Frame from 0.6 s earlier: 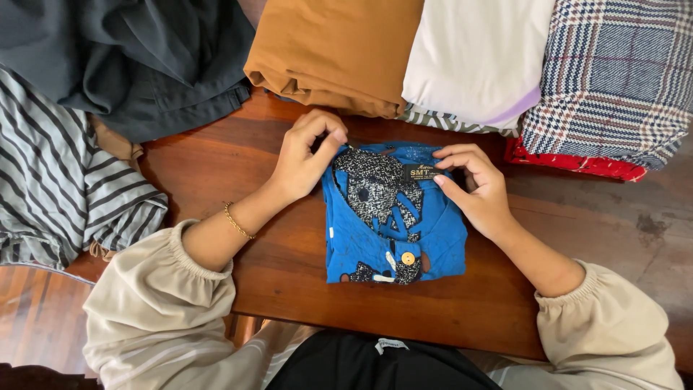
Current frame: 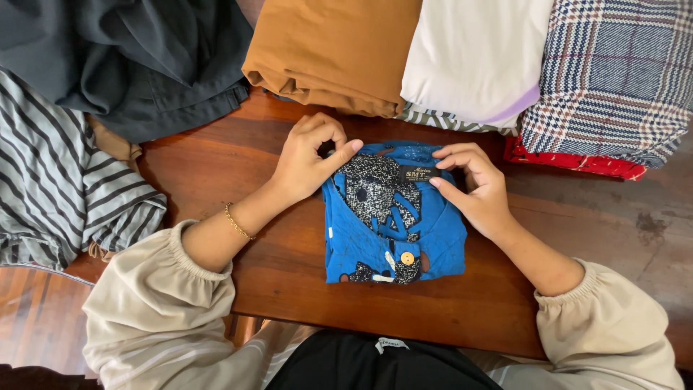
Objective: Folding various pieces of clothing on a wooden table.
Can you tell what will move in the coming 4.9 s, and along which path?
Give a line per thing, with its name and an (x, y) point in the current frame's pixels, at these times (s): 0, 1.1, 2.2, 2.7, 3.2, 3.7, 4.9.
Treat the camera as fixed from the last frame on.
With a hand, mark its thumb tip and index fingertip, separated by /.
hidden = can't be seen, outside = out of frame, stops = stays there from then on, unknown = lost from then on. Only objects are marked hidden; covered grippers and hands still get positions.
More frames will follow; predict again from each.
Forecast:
left hand: (357, 146)/(337, 151) (348, 134)/(332, 149) (359, 164)/(356, 161) (360, 162)/(357, 160) (361, 162)/(355, 157) (368, 173)/(373, 156) (358, 159)/(367, 156)
right hand: (434, 184)/(441, 167) (432, 184)/(438, 169) (447, 176)/(444, 169) (460, 168)/(455, 168) (456, 164)/(462, 153) (455, 166)/(456, 155) (452, 176)/(465, 163)

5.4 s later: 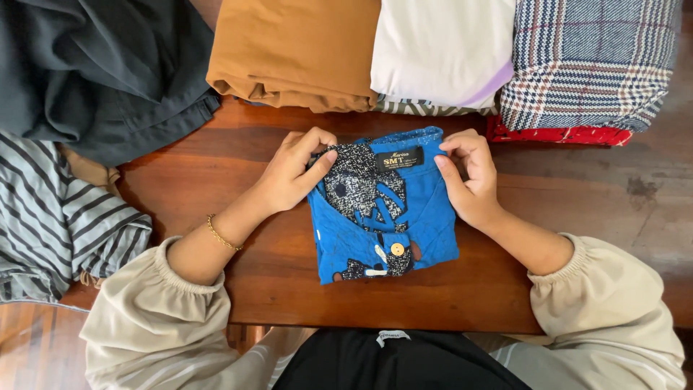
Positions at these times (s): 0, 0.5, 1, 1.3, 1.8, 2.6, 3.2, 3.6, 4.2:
left hand: (332, 154)/(330, 149) (341, 175)/(325, 154) (345, 177)/(328, 155) (346, 177)/(332, 154) (344, 176)/(332, 154) (342, 179)/(331, 157) (341, 178)/(328, 152) (342, 180)/(335, 152) (345, 184)/(342, 138)
right hand: (438, 159)/(447, 147) (436, 159)/(447, 148) (436, 158)/(445, 148) (435, 158)/(444, 147) (440, 151)/(446, 138) (439, 147)/(438, 135) (437, 148)/(436, 137) (438, 149)/(436, 138) (446, 155)/(447, 141)

